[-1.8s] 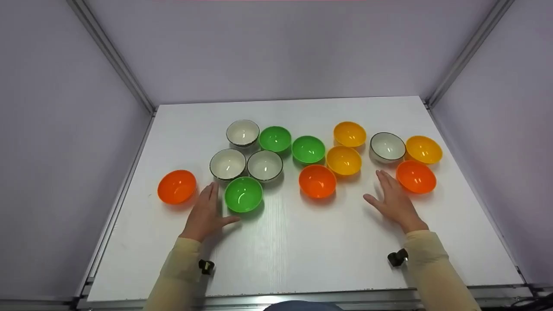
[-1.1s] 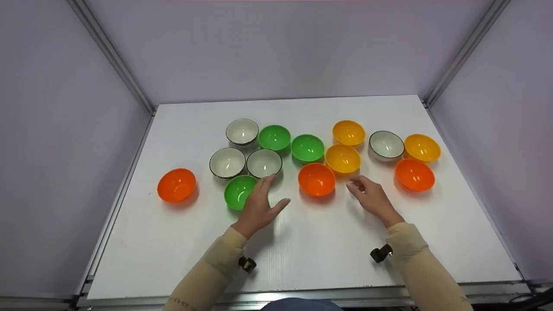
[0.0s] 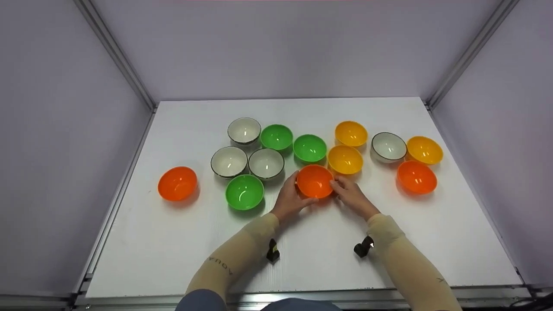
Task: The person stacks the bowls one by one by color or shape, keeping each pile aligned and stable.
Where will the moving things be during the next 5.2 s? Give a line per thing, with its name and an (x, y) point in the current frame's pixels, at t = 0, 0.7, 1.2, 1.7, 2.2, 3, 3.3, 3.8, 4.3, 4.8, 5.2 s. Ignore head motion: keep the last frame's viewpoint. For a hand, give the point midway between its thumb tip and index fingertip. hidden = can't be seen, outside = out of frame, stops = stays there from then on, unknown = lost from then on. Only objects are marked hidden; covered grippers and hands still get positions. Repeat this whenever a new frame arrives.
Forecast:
left hand: (308, 184) (298, 186) (298, 187) (297, 187) (295, 188) (291, 195) stops
right hand: (328, 179) (318, 179) (316, 178) (317, 178) (333, 173) (421, 153) (440, 161) (438, 171) (433, 177) stops

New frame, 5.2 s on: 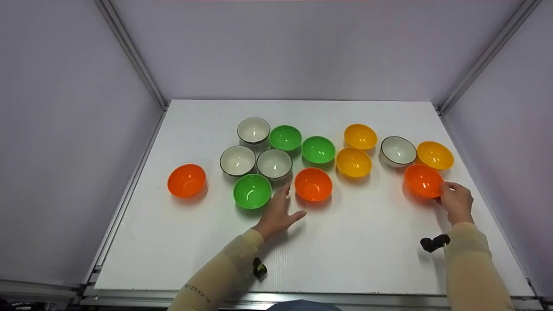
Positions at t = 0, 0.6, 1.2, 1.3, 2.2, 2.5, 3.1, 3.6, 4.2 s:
orange plastic bowl: (424, 181) (413, 171) (380, 163) (373, 163) (329, 173) (322, 176) (316, 180) stops
left hand: (296, 196) (296, 192) (301, 187) (301, 186) (310, 183) (311, 184) (310, 186) stops
right hand: (443, 184) (432, 169) (397, 158) (389, 158) (343, 164) (337, 166) (332, 171) (329, 172) (327, 171)

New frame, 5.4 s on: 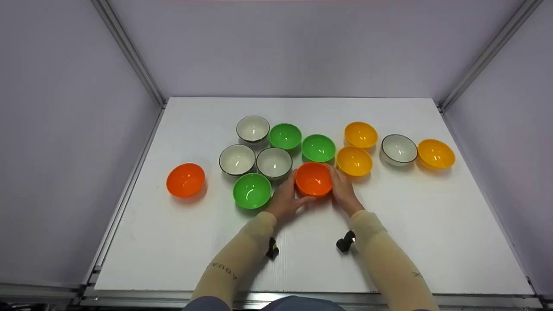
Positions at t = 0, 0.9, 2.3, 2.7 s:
left hand: (307, 182) (306, 182) (297, 180) (259, 162)
right hand: (327, 165) (329, 166) (332, 169) (336, 171)

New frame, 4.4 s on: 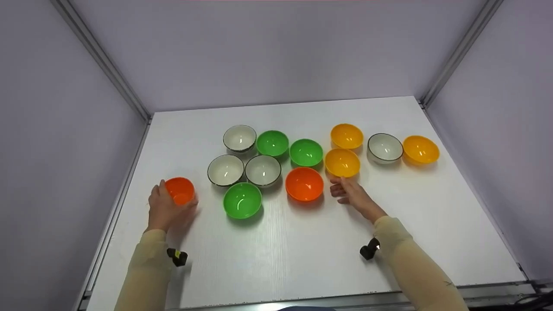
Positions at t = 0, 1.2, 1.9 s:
orange plastic bowl: (176, 194) (175, 192) (197, 178)
left hand: (176, 190) (172, 189) (196, 177)

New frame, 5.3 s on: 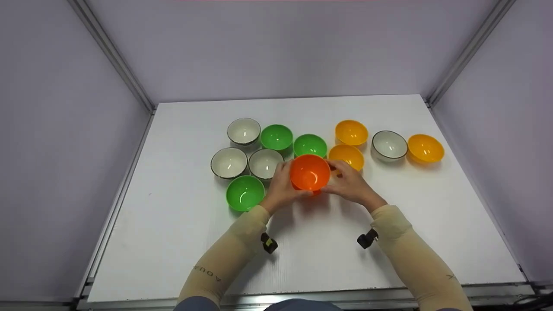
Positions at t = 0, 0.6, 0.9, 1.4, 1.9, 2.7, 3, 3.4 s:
left hand: (304, 174) (303, 176) (303, 177) (301, 178) (301, 178) (300, 178) (298, 178) (277, 175)
right hand: (320, 175) (320, 176) (319, 178) (319, 179) (318, 180) (318, 180) (322, 180) (338, 183)

